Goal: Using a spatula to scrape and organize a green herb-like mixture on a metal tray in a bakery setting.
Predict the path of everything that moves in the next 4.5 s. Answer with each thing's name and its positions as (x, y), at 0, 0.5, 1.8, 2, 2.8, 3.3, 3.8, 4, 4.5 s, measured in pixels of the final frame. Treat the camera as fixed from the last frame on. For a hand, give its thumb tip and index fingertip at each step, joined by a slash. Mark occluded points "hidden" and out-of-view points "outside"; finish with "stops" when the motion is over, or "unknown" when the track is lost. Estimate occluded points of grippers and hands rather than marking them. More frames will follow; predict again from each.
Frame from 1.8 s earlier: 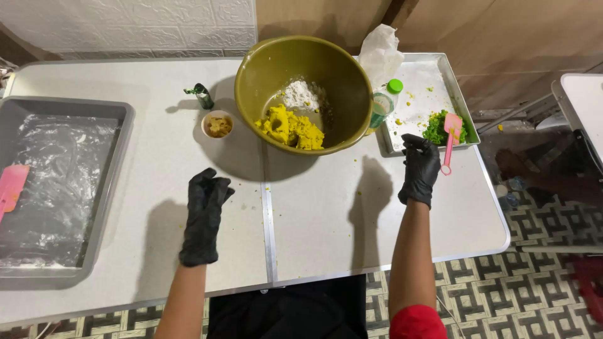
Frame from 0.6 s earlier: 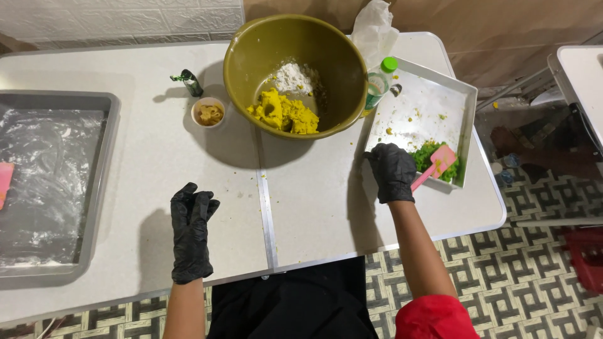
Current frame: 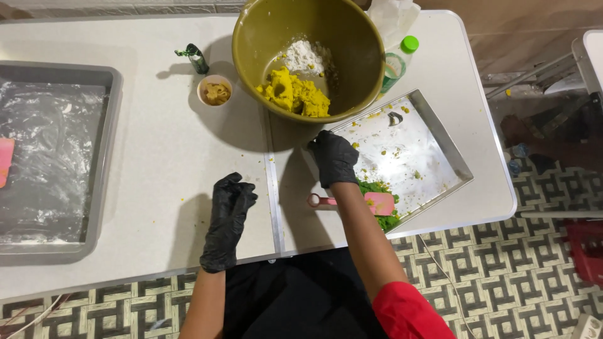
shallow silver metal tray: (391, 165) (371, 167) (367, 164) (367, 164) (362, 175) stops
pink spatula with dough specks: (366, 202) (366, 202) (370, 197) (413, 184) (393, 170) (360, 69) (334, 70) (329, 72) (324, 61)
left hand: (250, 190)/(237, 176) (275, 202)/(264, 181) (337, 232)/(330, 221) (321, 209)/(311, 199) (310, 193)/(299, 198) (276, 182)/(272, 180) (259, 198)/(254, 191) (255, 201)/(250, 192) (254, 205)/(249, 195)
right hand: (309, 142)/(316, 143) (295, 150)/(301, 140) (334, 244)/(340, 221) (389, 211)/(392, 206) (404, 195)/(404, 188) (364, 77)/(371, 68) (332, 72)/(343, 68) (327, 74)/(339, 76) (324, 87)/(334, 75)

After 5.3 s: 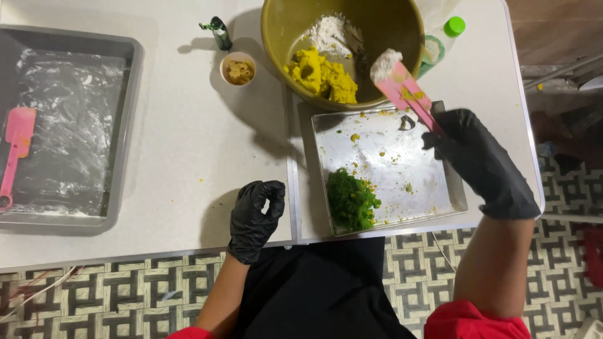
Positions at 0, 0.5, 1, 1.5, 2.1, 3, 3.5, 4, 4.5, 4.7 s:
pink spatula with dough specks: (412, 97) (398, 198) (390, 211) (388, 207) (397, 210) (386, 46) (344, 44) (346, 33) (394, 43) (415, 119)
left hand: (276, 193)/(278, 186) (283, 199)/(287, 190) (281, 195)/(279, 185) (283, 197)/(280, 186) (279, 194)/(281, 187) (283, 191)/(284, 181) (282, 188)/(280, 178) (285, 191)/(285, 181) (305, 197)/(305, 187) (312, 200)/(310, 190)
right hand: (435, 133)/(432, 133) (426, 225)/(418, 209) (421, 226)/(415, 214) (405, 227)/(404, 209) (422, 228)/(425, 212) (411, 66)/(411, 54) (354, 58)/(361, 55) (349, 64)/(351, 66) (408, 83)/(411, 92) (447, 162)/(438, 163)

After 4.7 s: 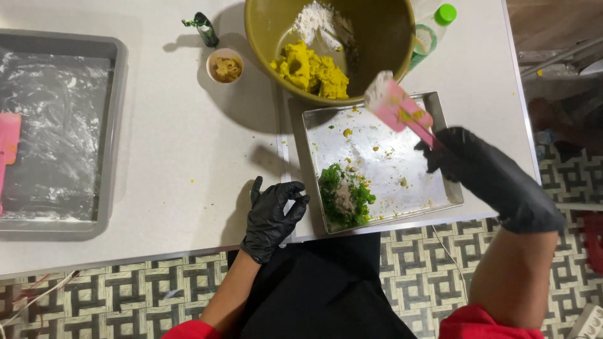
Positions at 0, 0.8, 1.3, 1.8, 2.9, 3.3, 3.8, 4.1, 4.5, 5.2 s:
pink spatula with dough specks: (406, 114) (376, 194) (383, 199) (387, 204) (406, 206) (387, 207) (380, 201) (375, 200) (375, 199) (358, 198)
left hand: (304, 198)/(302, 189) (308, 208)/(303, 195) (310, 207)/(309, 194) (324, 201)/(317, 185) (321, 195)/(313, 181) stops
right hand: (439, 157)/(430, 158) (402, 219)/(396, 202) (410, 216)/(409, 208) (406, 219)/(412, 213) (427, 217)/(428, 206) (401, 216)/(403, 208) (390, 209)/(392, 200) (384, 211)/(385, 202) (386, 213)/(385, 203) (373, 227)/(373, 211)

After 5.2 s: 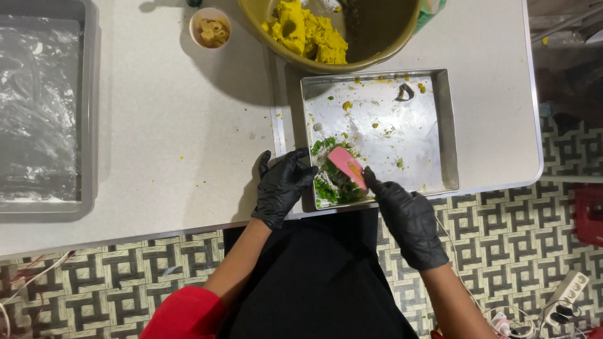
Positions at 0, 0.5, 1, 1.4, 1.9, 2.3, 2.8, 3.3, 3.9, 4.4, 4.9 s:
pink spatula with dough specks: (353, 170) (379, 171) (347, 172) (361, 160) (346, 116) (341, 138) (343, 153) (334, 127) (347, 150) (355, 154) (339, 159)
right hand: (369, 199)/(369, 183) (391, 197)/(392, 182) (373, 198)/(354, 174) (390, 169)/(369, 157) (374, 123)/(366, 116) (367, 132)/(352, 128) (359, 158)/(355, 147) (347, 128)/(345, 122) (358, 150)/(365, 140) (390, 163)/(369, 150) (365, 181)/(347, 159)

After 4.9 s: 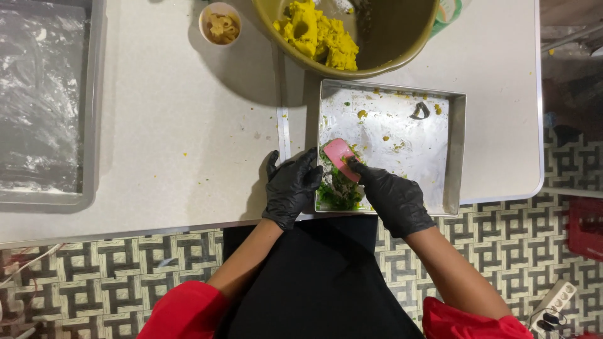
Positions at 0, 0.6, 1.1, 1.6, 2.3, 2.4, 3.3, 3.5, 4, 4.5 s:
pink spatula with dough specks: (346, 162) (377, 157) (343, 161) (375, 158) (349, 166) (347, 167) (399, 199) (374, 199) (359, 194) (364, 161)
green herb-like mixture: (339, 179) (340, 175) (339, 176) (341, 172) (341, 174) (341, 175) (341, 172) (341, 172) (342, 165) (342, 165)
left hand: (321, 169)/(317, 150) (319, 170)/(316, 151) (322, 170)/(316, 148) (322, 171)/(316, 149) (324, 169)/(317, 147) (324, 168)/(317, 147) (321, 167)/(315, 165) stops
right hand: (371, 185)/(354, 162) (400, 170)/(388, 160) (351, 189)/(350, 167) (385, 186)/(382, 167) (369, 190)/(363, 174) (363, 195)/(358, 176) (419, 204)/(408, 192) (391, 202)/(380, 196) (372, 199)/(358, 186) (383, 171)/(375, 173)

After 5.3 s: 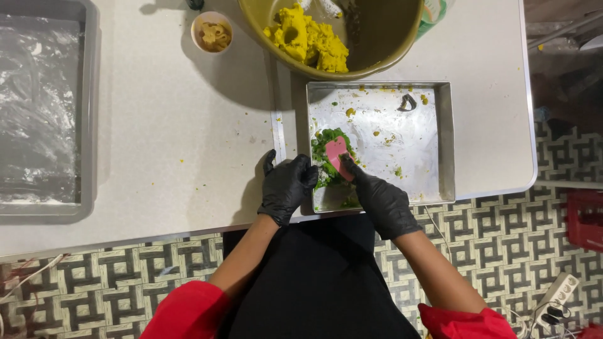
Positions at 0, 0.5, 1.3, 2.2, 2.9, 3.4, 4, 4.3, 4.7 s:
shallow silver metal tray: (381, 146) (375, 143) (372, 140) stops
pink spatula with dough specks: (341, 159) (343, 159) (358, 158) (352, 170) (334, 189) (326, 185) (350, 164) (355, 149) (324, 171)
left hand: (319, 169)/(308, 170) (312, 165)/(300, 166) stops
right hand: (354, 188)/(350, 166) (365, 182)/(355, 161) (372, 171)/(357, 151) (362, 194)/(357, 169) (361, 211)/(354, 188) (341, 205)/(337, 185) (363, 187)/(360, 176) (366, 177)/(363, 157) (344, 197)/(337, 179)

